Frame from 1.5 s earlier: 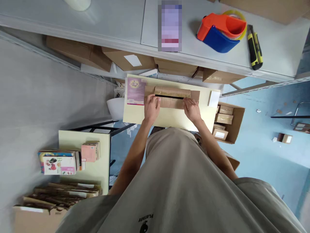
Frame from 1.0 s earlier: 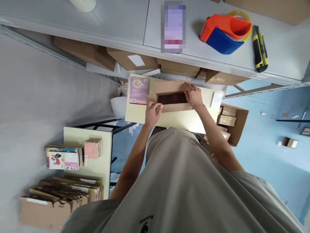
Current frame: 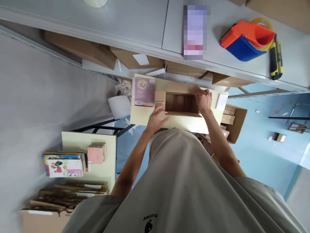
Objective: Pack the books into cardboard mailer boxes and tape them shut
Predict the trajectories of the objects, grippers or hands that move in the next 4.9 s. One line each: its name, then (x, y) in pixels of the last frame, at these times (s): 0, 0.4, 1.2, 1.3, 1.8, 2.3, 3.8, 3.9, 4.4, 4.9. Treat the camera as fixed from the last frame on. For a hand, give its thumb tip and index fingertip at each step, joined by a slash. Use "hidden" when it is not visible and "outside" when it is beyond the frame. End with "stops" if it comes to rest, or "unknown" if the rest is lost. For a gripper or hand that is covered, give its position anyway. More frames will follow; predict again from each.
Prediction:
small cardboard mailer box: (182, 102) (182, 102) (182, 102) (182, 102) (189, 105) (189, 105) (181, 107) (181, 106) (181, 106) (182, 103)
pink book: (144, 92) (145, 92) (141, 88) (140, 83) (198, 97) (196, 105) (191, 109) stops
left hand: (168, 115)/(165, 114) (137, 94)/(134, 94) (135, 90)/(135, 88) (132, 89)/(134, 84) (184, 92)/(186, 90) unknown
right hand: (197, 95)/(194, 94) (192, 108)/(191, 106) (188, 110)/(186, 108) (188, 105)/(187, 101) (199, 94)/(191, 88) (196, 100)/(191, 100) (193, 109)/(190, 104) (191, 110)/(188, 105) (193, 111)/(190, 104) (189, 113)/(189, 104)

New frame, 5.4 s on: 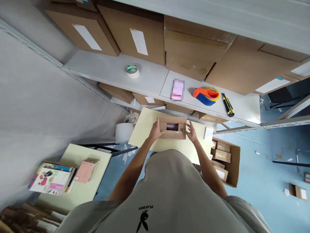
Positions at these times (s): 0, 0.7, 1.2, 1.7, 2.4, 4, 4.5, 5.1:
small cardboard mailer box: (172, 127) (172, 132) (173, 134) (177, 135) stops
orange and blue tape dispenser: (206, 96) (206, 96) (206, 96) (206, 96) (206, 95) (168, 145) (165, 146) (173, 142)
left hand: (163, 132)/(159, 117) (162, 131)/(161, 127) (161, 130)/(162, 128) (164, 130)/(166, 129) (184, 110)/(188, 108) (165, 138)/(167, 135) (162, 135)/(163, 139) (163, 132)/(163, 135)
right hand: (182, 129)/(189, 120) (182, 133)/(183, 129) (184, 135)/(185, 133) (187, 136)/(188, 135) (202, 105)/(208, 97) (168, 151)/(173, 149) (167, 151)/(172, 150) (169, 145)/(180, 147)

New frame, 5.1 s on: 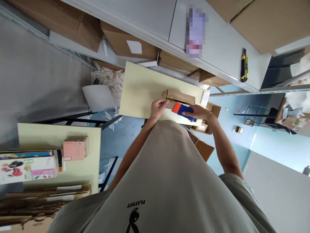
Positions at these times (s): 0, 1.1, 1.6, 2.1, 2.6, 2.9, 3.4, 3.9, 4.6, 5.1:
small cardboard mailer box: (179, 100) hidden (179, 102) (179, 102) (177, 102) (176, 102) (178, 102) (189, 103) (193, 105) (181, 102)
orange and blue tape dispenser: (185, 111) (191, 106) (190, 106) (193, 106) (197, 109) (199, 110) (195, 109) (202, 101) (213, 54) (192, 101)
right hand: (180, 114)/(189, 116) (184, 105)/(193, 110) (183, 106)/(193, 108) (190, 108)/(197, 110) unknown

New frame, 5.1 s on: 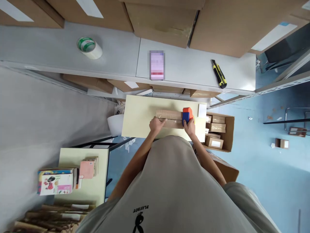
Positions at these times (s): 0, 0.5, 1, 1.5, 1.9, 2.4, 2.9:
small cardboard mailer box: (170, 118) (161, 112) (155, 113) (155, 116) stops
orange and blue tape dispenser: (187, 116) (182, 112) (174, 120) (175, 134) (187, 141) (191, 146) (185, 145)
left hand: (165, 119)/(158, 120) (148, 117)/(149, 117) (141, 125)/(144, 122) (151, 136)/(152, 131) (177, 145)/(177, 138) (181, 148)/(181, 147) (174, 146)/(175, 145)
right hand: (184, 120)/(188, 120) (179, 115)/(182, 117) (170, 120)/(175, 123) (173, 138)/(178, 135) (187, 148)/(187, 142) (192, 153)/(191, 146) (186, 151)/(186, 142)

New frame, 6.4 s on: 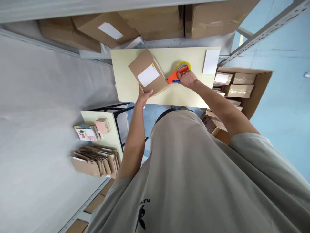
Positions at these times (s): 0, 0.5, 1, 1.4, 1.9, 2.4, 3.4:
small cardboard mailer box: hidden (149, 83) (149, 85) (147, 87) (141, 87) (143, 88) (138, 90)
orange and blue tape dispenser: (179, 73) (163, 97) (188, 86) (178, 86) (183, 86) (188, 87) (157, 47)
right hand: (176, 81)/(178, 75) (162, 102)/(159, 101) (184, 95)/(186, 88) (176, 93)/(177, 86) unknown

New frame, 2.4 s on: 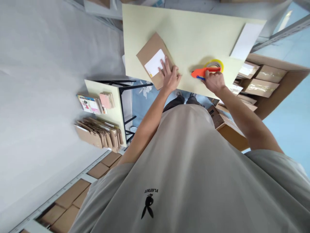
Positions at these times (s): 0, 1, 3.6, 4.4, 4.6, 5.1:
small cardboard mailer box: (156, 61) (153, 60) (162, 56) (189, 48) stops
orange and blue tape dispenser: (207, 71) outside outside stops
left hand: (182, 74)/(178, 67) (192, 39)/outside (151, 59)/(153, 57) (169, 70)/(169, 60) (167, 67)/(164, 53) (184, 58)/(181, 43)
right hand: (201, 78)/(208, 72) (183, 7)/(199, 1) (174, 51)/(182, 60) (209, 71)/(212, 59) (222, 56)/(231, 44) (230, 53)/(228, 54)

